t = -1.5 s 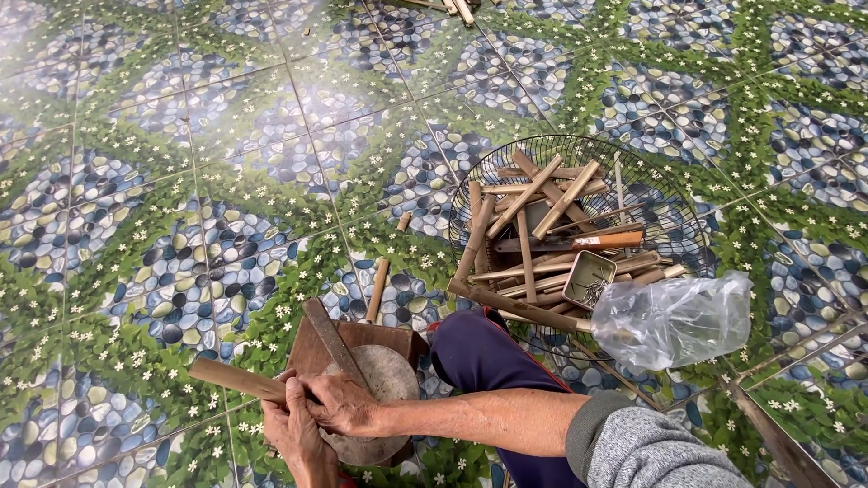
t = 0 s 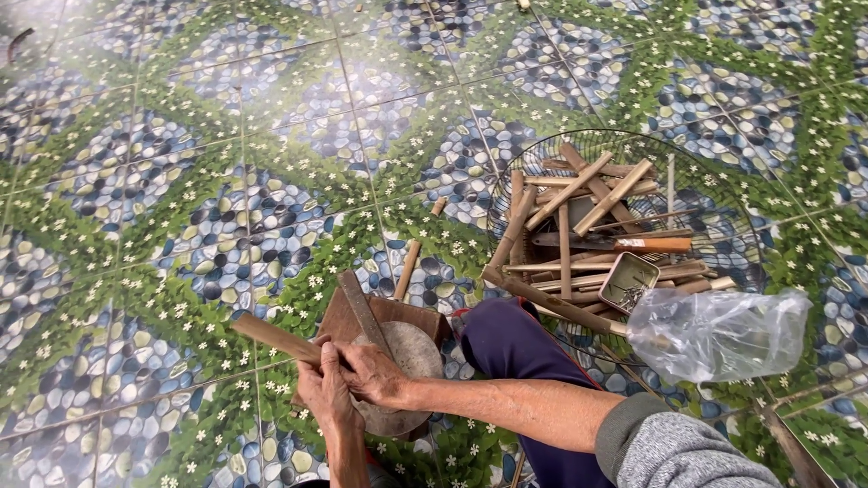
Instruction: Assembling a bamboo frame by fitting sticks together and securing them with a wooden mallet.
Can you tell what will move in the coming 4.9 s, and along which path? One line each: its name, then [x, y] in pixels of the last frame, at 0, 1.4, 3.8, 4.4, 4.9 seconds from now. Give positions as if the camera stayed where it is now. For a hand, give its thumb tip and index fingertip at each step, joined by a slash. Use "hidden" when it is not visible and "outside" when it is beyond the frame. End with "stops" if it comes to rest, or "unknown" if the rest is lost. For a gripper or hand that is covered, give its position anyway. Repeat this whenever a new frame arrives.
wide bamboo stick with tapered end: [306, 352] [309, 346] [388, 327] [297, 335] [287, 355]
left hand: [325, 346]/[325, 338] [321, 337]/[320, 335] outside [223, 446]/[209, 433] [302, 351]/[310, 343]
right hand: [321, 368]/[315, 352] [322, 363]/[325, 361] [363, 303]/[371, 305] [315, 351]/[310, 363] [318, 366]/[304, 357]

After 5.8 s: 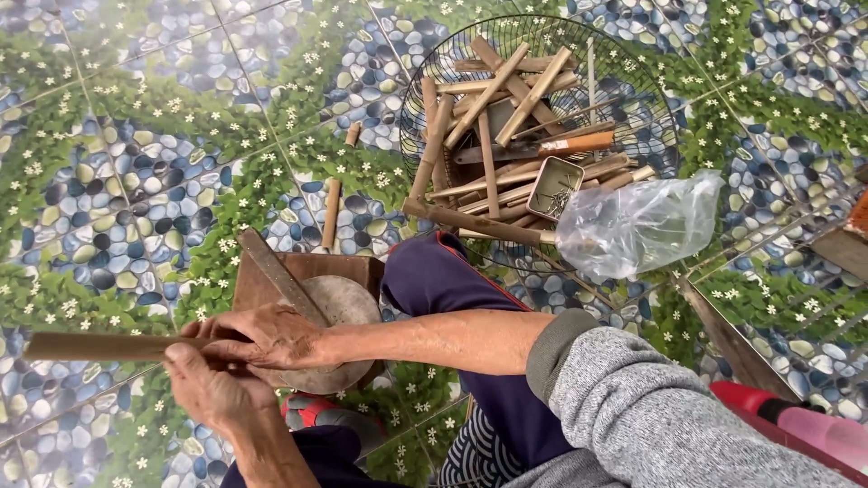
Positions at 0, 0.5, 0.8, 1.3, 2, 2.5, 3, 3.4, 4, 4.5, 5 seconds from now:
wide bamboo stick with tapered end: [156, 350] [165, 351] [170, 346] [179, 331] [219, 333] [220, 348] [200, 365] [185, 369] [193, 354] [184, 351] [152, 365]
flat split bamboo slat: [533, 96] [533, 96] [533, 96] [535, 96] [537, 93] [438, 89] [148, 296] [162, 328] [149, 348] [142, 367] [122, 372]
left hand: [168, 351]/[187, 329] [165, 349]/[190, 329] [166, 344]/[191, 325] [183, 329]/[206, 312] [192, 324]/[216, 306] [186, 343]/[210, 321] [178, 359]/[191, 337] [157, 372]/[177, 342] [160, 361]/[172, 333] [173, 351]/[176, 336] [160, 362]/[158, 343]
right hand: [208, 351]/[210, 344] [278, 200]/[269, 197] [442, 165]/[434, 161] [508, 122]/[512, 107] [515, 120]/[523, 111] [418, 107]/[422, 96] [216, 294]/[209, 301] [222, 328]/[216, 327] [218, 356]/[212, 329] [210, 367]/[202, 339] [215, 364]/[203, 339]

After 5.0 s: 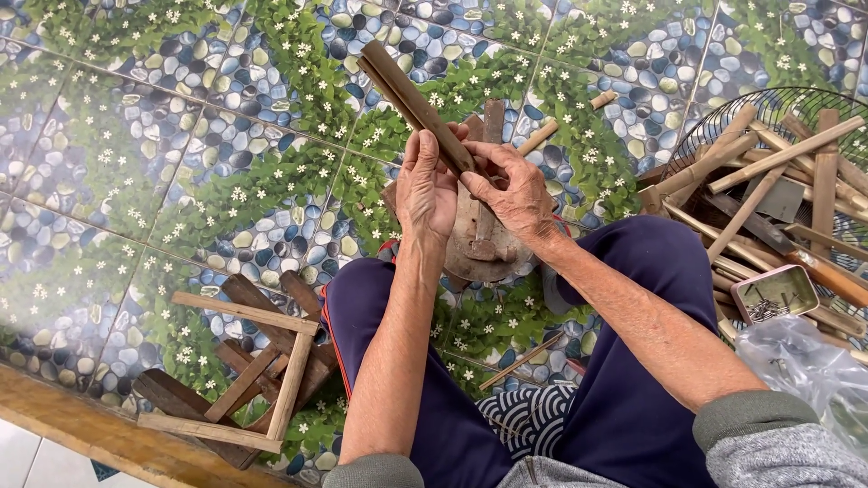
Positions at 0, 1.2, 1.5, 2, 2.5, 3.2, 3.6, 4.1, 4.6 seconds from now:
wide bamboo stick with tapered end: [419, 131] [422, 142] [429, 154] [428, 158] [411, 167] [426, 159] [422, 162] stops
flat split bamboo slat: [426, 117] [433, 136] [439, 143] [439, 151] [438, 176] [437, 151] [440, 149] hidden hidden
left hand: [429, 134]/[432, 120] [421, 139]/[427, 118] [424, 137]/[428, 127] [425, 138]/[425, 136] [412, 140]/[412, 148] [442, 152]/[426, 155] [437, 157]/[420, 156] [439, 154]/[432, 159] [434, 156]/[435, 154]
right hand: [461, 171]/[465, 146] [461, 180]/[457, 149] [462, 181]/[449, 164] [459, 183]/[444, 174] [448, 200]/[437, 166] [446, 198]/[451, 181] [448, 196]/[448, 168] [453, 195]/[454, 177] [454, 199]/[452, 175]

